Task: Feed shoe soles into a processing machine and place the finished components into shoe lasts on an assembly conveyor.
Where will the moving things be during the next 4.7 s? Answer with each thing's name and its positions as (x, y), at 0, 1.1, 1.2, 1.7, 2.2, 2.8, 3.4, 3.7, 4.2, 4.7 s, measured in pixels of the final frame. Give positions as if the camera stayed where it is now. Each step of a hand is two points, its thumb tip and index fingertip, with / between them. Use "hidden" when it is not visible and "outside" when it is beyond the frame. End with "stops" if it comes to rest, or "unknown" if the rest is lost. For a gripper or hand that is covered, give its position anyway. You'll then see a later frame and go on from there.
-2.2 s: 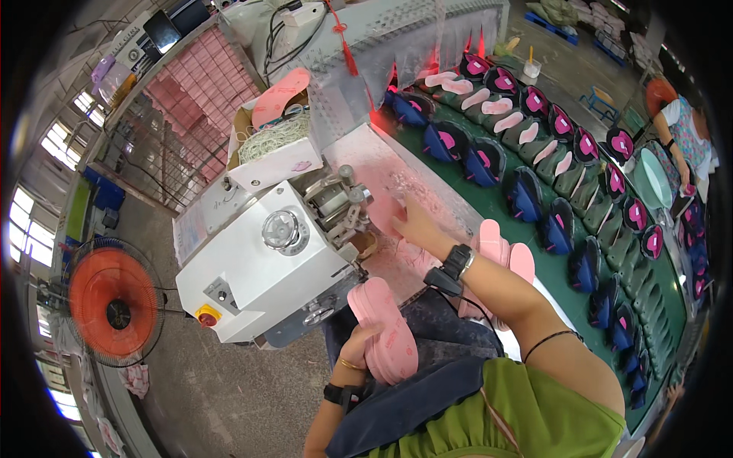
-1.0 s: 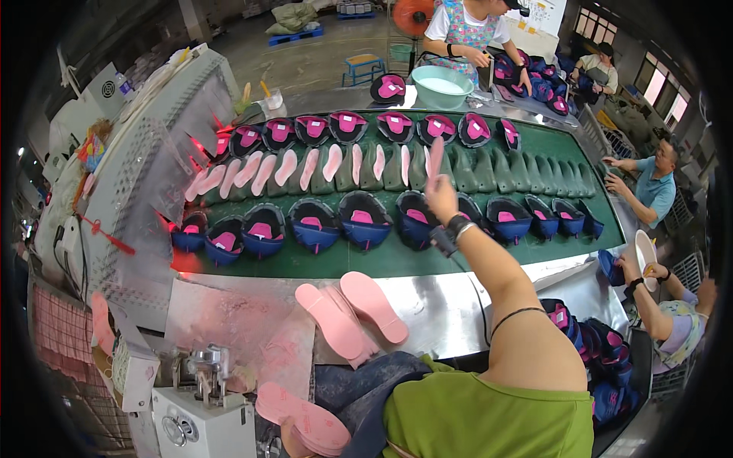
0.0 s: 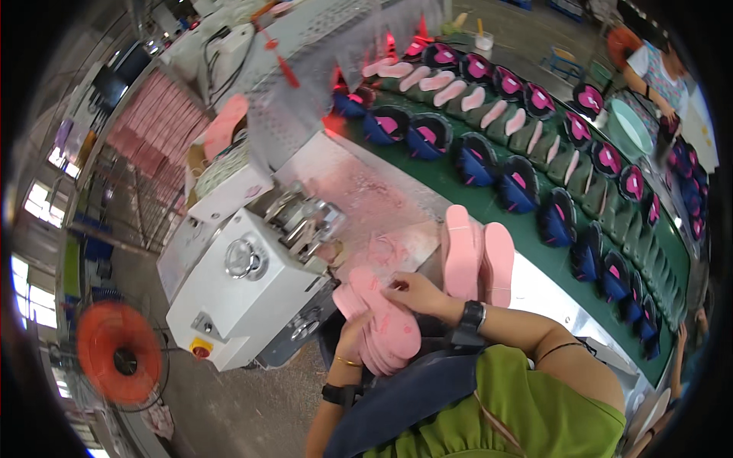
pink insole: (386, 311) (325, 189) (349, 176) (588, 188) (603, 198) stops
pink insole: hidden hidden hidden hidden hidden (372, 313) (352, 239) (317, 211) (353, 172) (610, 210)
left hand: (368, 315)/(372, 311) (362, 345)/(367, 334) (366, 344)/(372, 335) (349, 329)/(358, 323) (355, 323)/(365, 314) (365, 316)/(368, 303) (372, 335)/(377, 320) (373, 339)/(378, 323) (364, 345)/(366, 333) (351, 327)/(364, 319)
right hand: (385, 294)/(387, 291) (334, 204)/(342, 211) (342, 191)/(347, 198) (575, 199)/(577, 201) (523, 197)/(521, 191) (379, 300)/(374, 289) (357, 216)/(365, 193) (372, 210)/(378, 192) (350, 189)/(356, 193) (591, 216)/(596, 216)

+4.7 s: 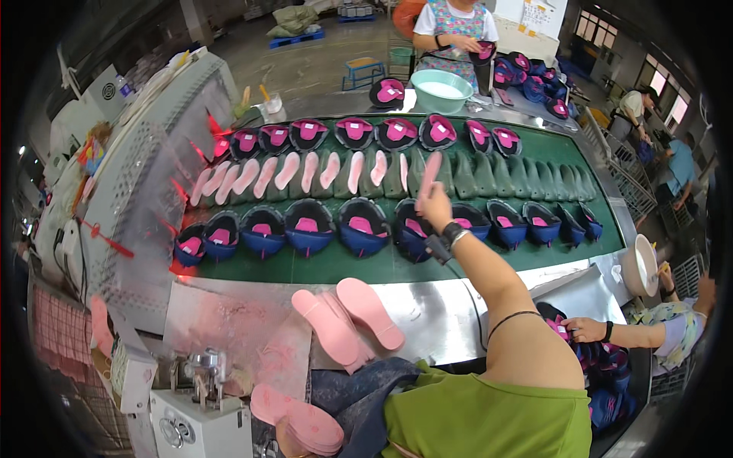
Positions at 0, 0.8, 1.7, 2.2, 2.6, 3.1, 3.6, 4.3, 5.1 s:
stack of pink insoles: (298, 420) (314, 410) (317, 429) (322, 433) (309, 428) (311, 427) (323, 425) (324, 436) (331, 434)
pink insole: hidden (292, 402) (222, 375) (206, 302) (433, 179) (449, 178) stops
pink insole: hidden hidden hidden hidden hidden hidden (303, 415) (220, 365) (213, 299)
left hand: (289, 422)/(296, 410) (310, 408)/(309, 400) (310, 430)/(306, 416) (315, 436)/(314, 428) (318, 427)/(314, 421) (298, 425)/(311, 412) (313, 419)/(313, 412) (317, 437)/(312, 421) (323, 436)/(322, 426)
right hand: (425, 193)/(431, 189) (304, 386)/(309, 379) (237, 340)/(238, 328) (226, 309)/(230, 310) (423, 199)/(425, 194) (384, 228)/(384, 220) (314, 410)/(302, 396) (247, 356)/(238, 334) (234, 309)/(238, 310)

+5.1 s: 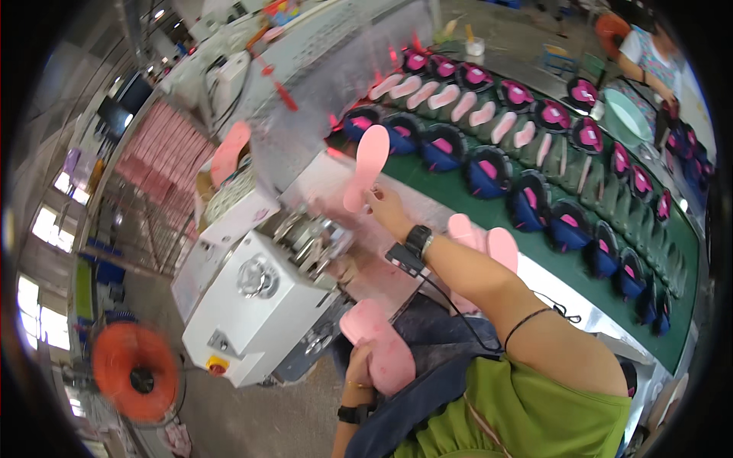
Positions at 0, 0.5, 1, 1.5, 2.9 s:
stack of pink insoles: (378, 347) (367, 333) (374, 336) (379, 348) (372, 344)
pink insole: (366, 167) (611, 199) (602, 189) stops
pink insole: hidden hidden hidden (382, 282) (522, 159)
left hand: (370, 344)/(374, 335) (353, 327)/(372, 325) (372, 332)/(383, 319) (373, 338)/(380, 329) (358, 339)/(376, 338)
right hand: (371, 189)/(372, 194) (598, 214)/(603, 209) (495, 214)/(492, 211) (378, 266)/(382, 264) (515, 184)/(517, 185)

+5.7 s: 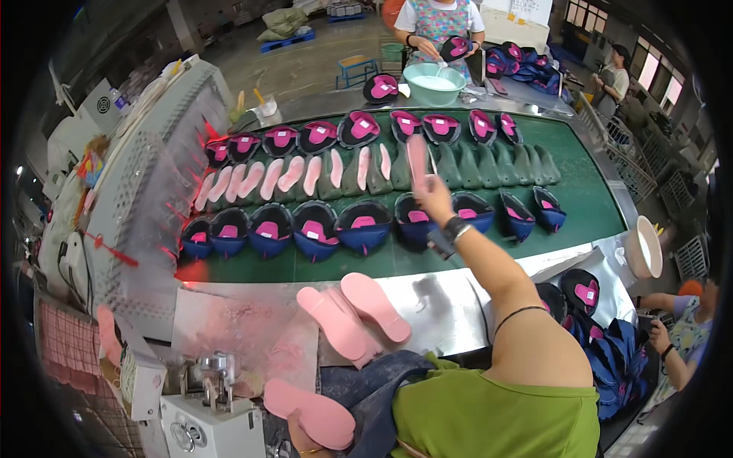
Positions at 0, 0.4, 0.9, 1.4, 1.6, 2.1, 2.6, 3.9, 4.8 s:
stack of pink insoles: (309, 413) (314, 411) (319, 411) (327, 416) (327, 409) (328, 417) (297, 407) (303, 416) (305, 425)
pink insole: (418, 167) (393, 162) stops
pink insole: hidden hidden (297, 396) (230, 358) (208, 355) (203, 335) (360, 173) hidden hidden
pink insole: hidden hidden hidden hidden hidden hidden hidden (237, 365) (189, 323)
left hand: (297, 412)/(308, 401) (298, 411)/(315, 401) (309, 406)/(309, 397) (318, 412)/(324, 401) (315, 405)/(323, 395) (311, 411)/(323, 402) (291, 411)/(294, 401) (293, 415)/(298, 400) (299, 424)/(298, 416)
right hand: (421, 188)/(423, 184) (449, 180)/(452, 167) (300, 380)/(304, 373) (251, 330)/(249, 320) (246, 318)/(242, 309) (218, 313)/(229, 315) (365, 189)/(370, 185) (239, 353)/(234, 338) (207, 333)/(212, 328)

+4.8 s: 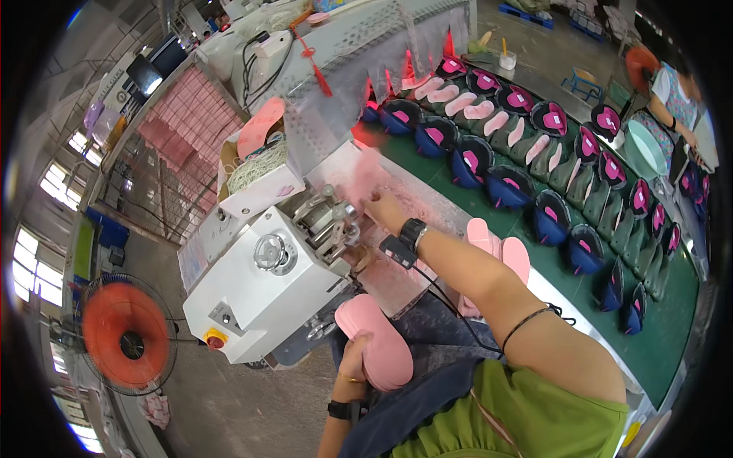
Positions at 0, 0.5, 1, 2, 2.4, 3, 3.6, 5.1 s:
stack of pink insoles: (374, 341) (378, 322) (386, 317) (389, 348) (397, 340) (385, 339) (394, 327) (400, 349)
pink insole: (364, 179) (607, 203) (632, 239) stops
pink insole: hidden hidden hidden (370, 234) (399, 225) (517, 172) (632, 240) hidden
left hand: (371, 336)/(376, 329) (364, 314)/(378, 315) (372, 313)/(387, 320) (384, 341)/(396, 334) (380, 340)/(387, 336) (372, 333)/(384, 336) (382, 323)/(398, 326) (395, 340)/(409, 333)
right hand: (365, 200)/(370, 200) (581, 214)/(584, 214) (585, 219)/(588, 214) (384, 232)/(387, 230) (399, 233)/(395, 225) (481, 192)/(482, 192) (618, 247)/(622, 240) (395, 251)/(398, 234)

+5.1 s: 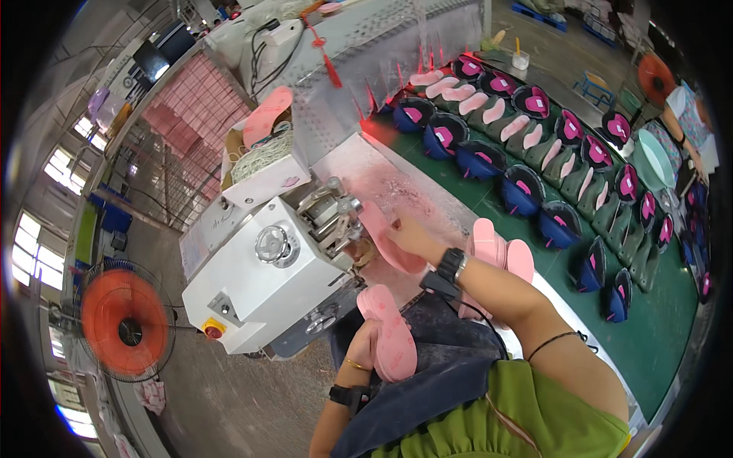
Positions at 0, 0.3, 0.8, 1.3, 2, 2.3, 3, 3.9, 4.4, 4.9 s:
stack of pink insoles: (388, 332) (390, 334) (382, 342) (383, 324) (390, 323) (400, 321) (395, 336) (391, 327) (394, 319) (400, 318)
pink insole: (389, 237) (374, 190) (371, 180) (591, 191) (633, 244) stops
pink insole: hidden hidden hidden hidden hidden (426, 302) (400, 200) (608, 212) (646, 254) hidden
left hand: (384, 322)/(398, 316) (386, 325)/(401, 320) (376, 335)/(383, 325) (373, 318)/(390, 320) (397, 327)/(400, 322) (398, 312)/(404, 307) (390, 330)/(403, 321) (382, 321)/(393, 316) (387, 311)/(398, 312) (393, 302)/(407, 301)
right hand: (389, 234)/(393, 218) (404, 216)/(405, 200) (373, 199)/(377, 201) (584, 209)/(586, 208) (556, 221)/(556, 217) (425, 285)/(428, 282) (413, 212)/(419, 201) (589, 223)/(593, 222) (616, 241)/(621, 234) (429, 293)/(427, 286)

